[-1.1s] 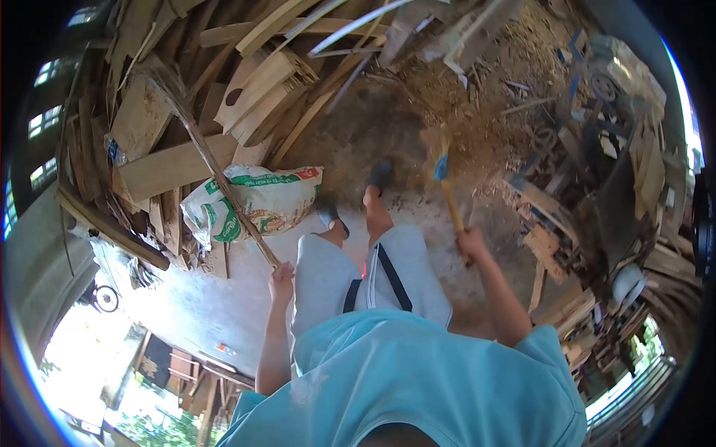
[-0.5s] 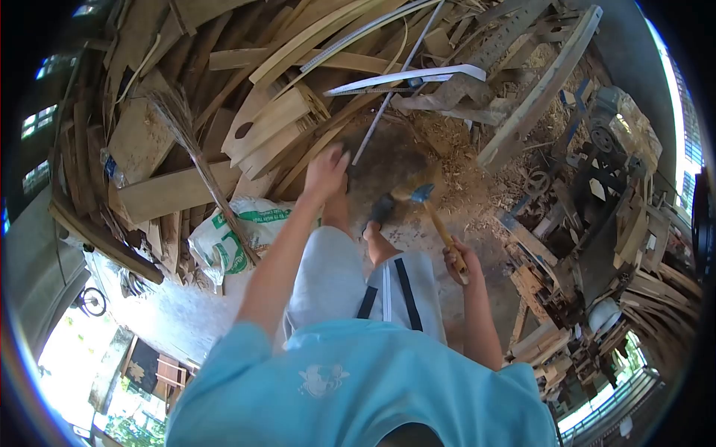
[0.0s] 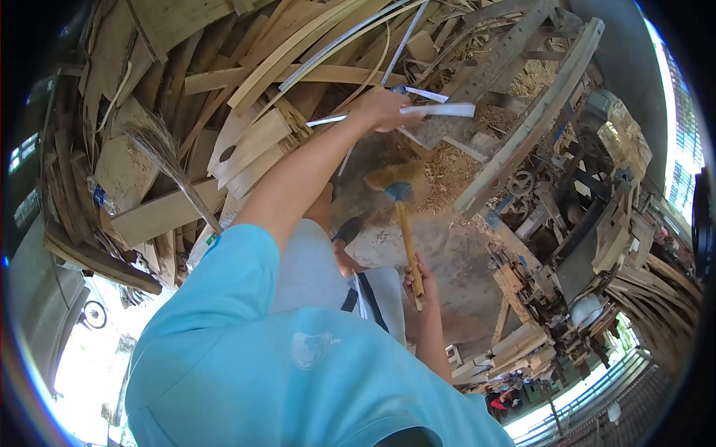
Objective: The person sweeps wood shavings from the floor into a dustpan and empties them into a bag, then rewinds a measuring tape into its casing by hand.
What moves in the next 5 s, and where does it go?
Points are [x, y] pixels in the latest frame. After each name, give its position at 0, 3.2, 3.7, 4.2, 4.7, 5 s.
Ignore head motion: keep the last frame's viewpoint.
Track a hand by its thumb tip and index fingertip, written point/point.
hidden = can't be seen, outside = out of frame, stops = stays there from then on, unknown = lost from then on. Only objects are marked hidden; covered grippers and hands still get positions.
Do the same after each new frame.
blue tape measure with white tape: [399, 93] hidden [459, 393] [565, 407] [527, 431] [517, 421]
soft broom with yellow handle and blue neck: [398, 193] [410, 229] stops

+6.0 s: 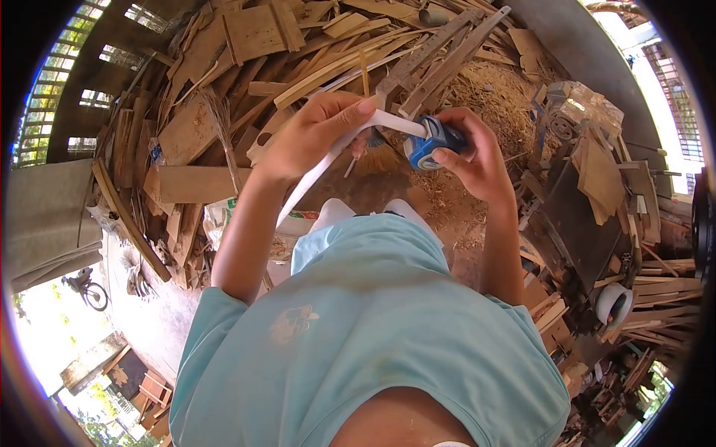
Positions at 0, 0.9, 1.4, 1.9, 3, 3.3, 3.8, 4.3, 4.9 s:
blue tape measure with white tape: [434, 143] [433, 176] [419, 177] [408, 200] [403, 268] [402, 270] [399, 260] [419, 137] [445, 114]
left hand: [370, 106]/[370, 138] [332, 180]/[299, 201] [324, 194]/[292, 213] [331, 207]/[299, 227] [360, 278]/[335, 280] [360, 283]/[337, 283] [359, 274]/[337, 276] [366, 112]/[357, 113] [376, 86]/[381, 73]
right hand: [433, 152]/[435, 123] [423, 198]/[425, 154] [408, 202]/[410, 154] [400, 224]/[396, 175] [393, 292]/[384, 248] [394, 295]/[383, 253] [390, 287]/[379, 243] [429, 115]/[412, 119] [456, 110]/[445, 92]

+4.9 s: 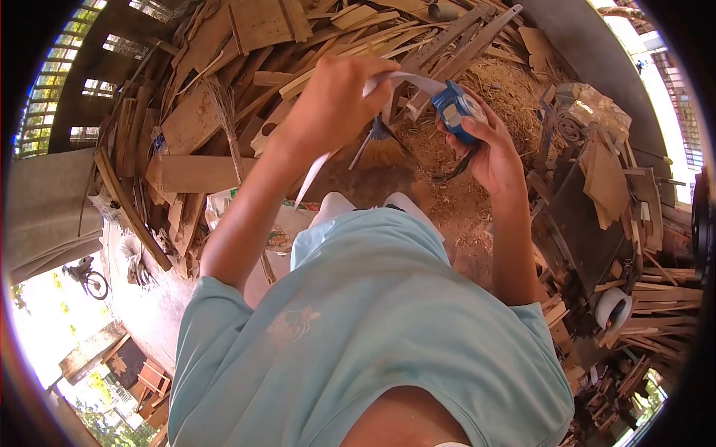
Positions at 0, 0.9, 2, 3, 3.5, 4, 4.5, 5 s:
blue tape measure with white tape: [459, 113] outside [591, 28] [629, 90] [657, 131] [636, 121] [630, 185] [607, 158]
left hand: [389, 81]/[395, 67] outside outside/[510, 23] [626, 121]/[608, 49] [642, 153]/[635, 76] [636, 132]/[614, 94] [612, 184]/[617, 137] [603, 159]/[587, 111]
right hand: [471, 109]/[459, 90] [518, 6]/outside [640, 59]/[611, 15] [612, 118]/[624, 78] [647, 147]/[637, 117] [625, 149]/[628, 117] [637, 184]/[642, 155] [641, 171]/[610, 123]

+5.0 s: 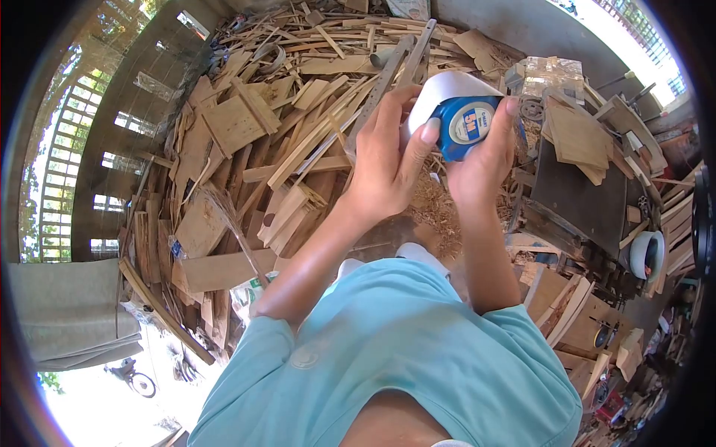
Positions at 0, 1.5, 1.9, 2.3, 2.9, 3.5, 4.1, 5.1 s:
blue tape measure with white tape: [468, 121] [420, 130] [425, 128] [426, 140] [393, 169] [378, 158] [372, 161] [351, 227]
left hand: [439, 128]/[419, 97] [400, 151]/[375, 116] [401, 156]/[376, 126] [352, 121]/[344, 137] [340, 103]/[343, 111] [355, 179]/[335, 169] [335, 177]/[328, 179] [267, 80]/[262, 104]
right hand: [518, 103]/[470, 85] [445, 93]/[442, 103] [453, 84]/[445, 84] [451, 92]/[432, 103] [402, 118]/[392, 127] [388, 106]/[385, 122] [386, 109]/[374, 123] [333, 233]/[350, 177]

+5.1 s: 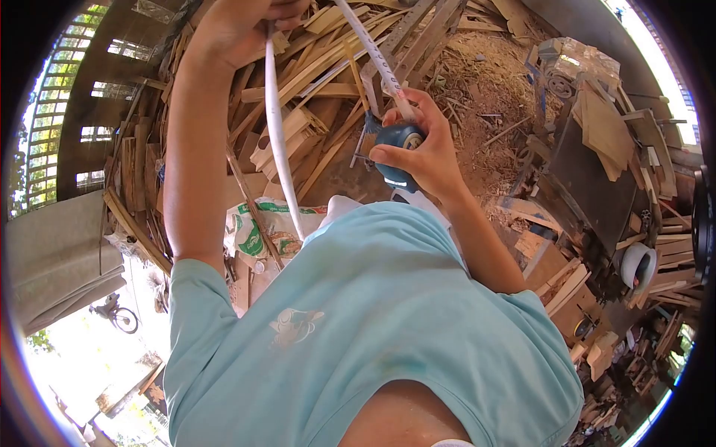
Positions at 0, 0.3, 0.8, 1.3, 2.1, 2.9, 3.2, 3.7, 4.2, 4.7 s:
blue tape measure with white tape: [399, 152] [391, 162] [430, 129] [479, 77] [517, 3] outside outside [586, 21] [554, 1] [517, 4]
left hand: outside outside [220, 19]/[222, 40] [284, 86]/[288, 114] [414, 52]/[420, 87] unknown
right hand: [368, 156]/[394, 95] [360, 177]/[387, 96] [390, 138]/[432, 70] [462, 49]/[483, 32] outside unknown

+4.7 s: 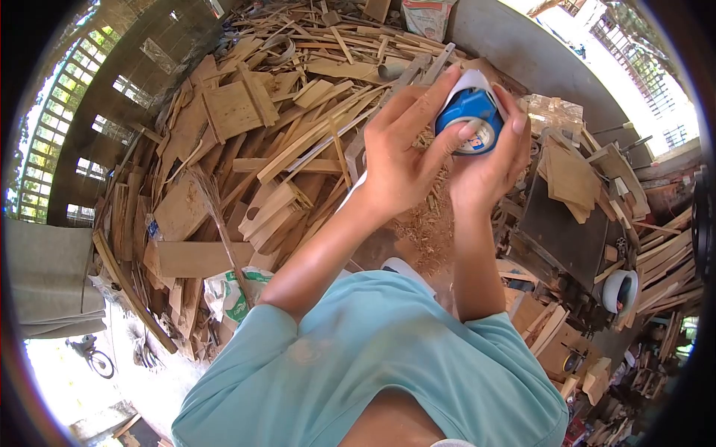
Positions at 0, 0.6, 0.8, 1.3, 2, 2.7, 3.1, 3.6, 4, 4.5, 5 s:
blue tape measure with white tape: [470, 121] [476, 148] [483, 150] [477, 156] [459, 158] [461, 145] [447, 148] [439, 145] [442, 145] [426, 157] [449, 174]
left hand: [468, 131]/[451, 72] [473, 175]/[473, 114] [462, 179]/[454, 116] [453, 168]/[448, 123] [442, 147]/[448, 124] [418, 142]/[415, 117] [401, 144]/[397, 119] [403, 152]/[389, 113] [422, 162]/[397, 112] [412, 167]/[410, 117] [435, 187]/[437, 137]
right hand: [529, 120]/[491, 91] [495, 146]/[484, 113] [499, 148]/[495, 112] [540, 131]/[499, 105] [441, 163]/[444, 105] [472, 141]/[491, 106] [462, 148]/[479, 109] [462, 155]/[475, 112] [465, 165]/[481, 115] [478, 157]/[490, 95] [475, 158]/[471, 136]

